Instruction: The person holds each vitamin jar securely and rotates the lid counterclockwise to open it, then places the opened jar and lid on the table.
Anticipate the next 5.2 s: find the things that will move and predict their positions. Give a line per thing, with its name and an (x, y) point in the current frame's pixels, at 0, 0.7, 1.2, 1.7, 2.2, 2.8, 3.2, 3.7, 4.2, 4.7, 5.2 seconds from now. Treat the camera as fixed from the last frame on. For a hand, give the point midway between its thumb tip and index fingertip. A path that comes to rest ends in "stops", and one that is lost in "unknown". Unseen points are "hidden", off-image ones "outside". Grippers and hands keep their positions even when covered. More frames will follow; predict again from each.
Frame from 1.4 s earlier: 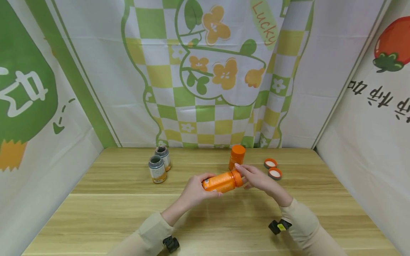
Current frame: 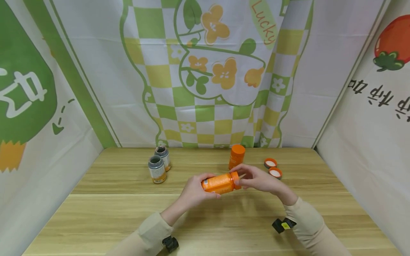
orange vitamin jar with foil seal: (218, 183) (218, 184) (218, 182) (215, 178) (211, 177) (204, 175) (201, 174) (195, 174) (188, 175) (182, 176) (176, 178)
orange jar lid: (236, 180) (236, 179) (238, 176) (240, 174) (240, 174) (244, 175) (245, 176) (251, 178) (256, 180) (262, 181) (267, 183)
left hand: (213, 185) (212, 185) (212, 184) (209, 181) (205, 179) (199, 179) (197, 178) (191, 176) (185, 176) (180, 177) (175, 177)
right hand: (227, 176) (228, 178) (229, 174) (231, 171) (234, 172) (235, 173) (237, 174) (242, 175) (247, 178) (254, 179) (258, 180)

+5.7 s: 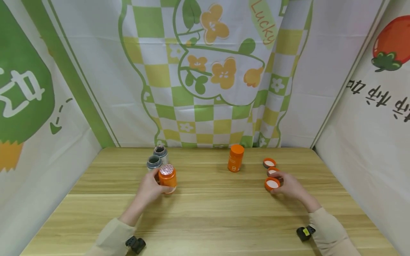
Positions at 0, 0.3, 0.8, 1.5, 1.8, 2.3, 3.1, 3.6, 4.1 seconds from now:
orange vitamin jar with foil seal: (168, 178) (165, 179) (161, 181) (156, 183) (153, 183) stops
orange jar lid: (272, 185) (274, 185) (278, 185) (279, 184) stops
left hand: (166, 178) (162, 179) (158, 180) (152, 182) (150, 183) (147, 183) (146, 182) (145, 186) (144, 192)
right hand: (263, 183) (265, 183) (268, 184) (270, 183) (271, 183) (271, 183) (271, 183) (275, 184) (280, 192)

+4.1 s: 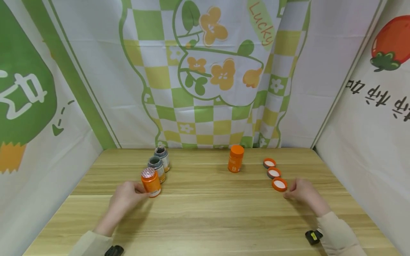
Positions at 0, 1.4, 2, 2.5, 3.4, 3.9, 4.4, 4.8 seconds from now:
left hand: (145, 193) (171, 189) (187, 177) (198, 170) (212, 161) (220, 159) (225, 157) (227, 158)
right hand: (280, 192) (258, 188) (249, 182) (245, 176) (243, 171) (242, 170) stops

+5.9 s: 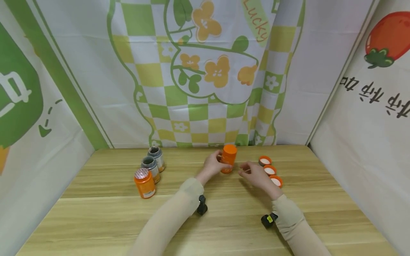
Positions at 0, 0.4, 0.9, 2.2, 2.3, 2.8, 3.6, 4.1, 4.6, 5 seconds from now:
orange vitamin jar with lid: (228, 159) (222, 161) (217, 162) (216, 171) (217, 172) (218, 177) (218, 181) stops
left hand: (223, 159) (217, 161) (211, 164) (209, 175) (209, 176) (211, 179) (211, 184) (212, 184) stops
right hand: (233, 168) (231, 168) (226, 169) (220, 163) (219, 163) (215, 166) (215, 170) stops

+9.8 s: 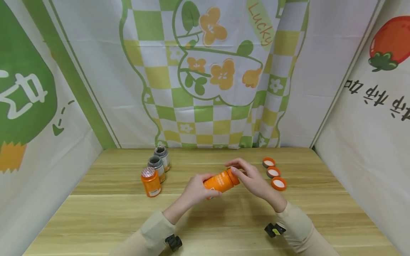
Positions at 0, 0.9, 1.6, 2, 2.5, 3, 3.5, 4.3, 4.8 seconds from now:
right hand: (222, 166) (222, 167) (224, 171) (224, 174) (224, 172) (224, 166) (223, 168) (222, 170) (222, 175)

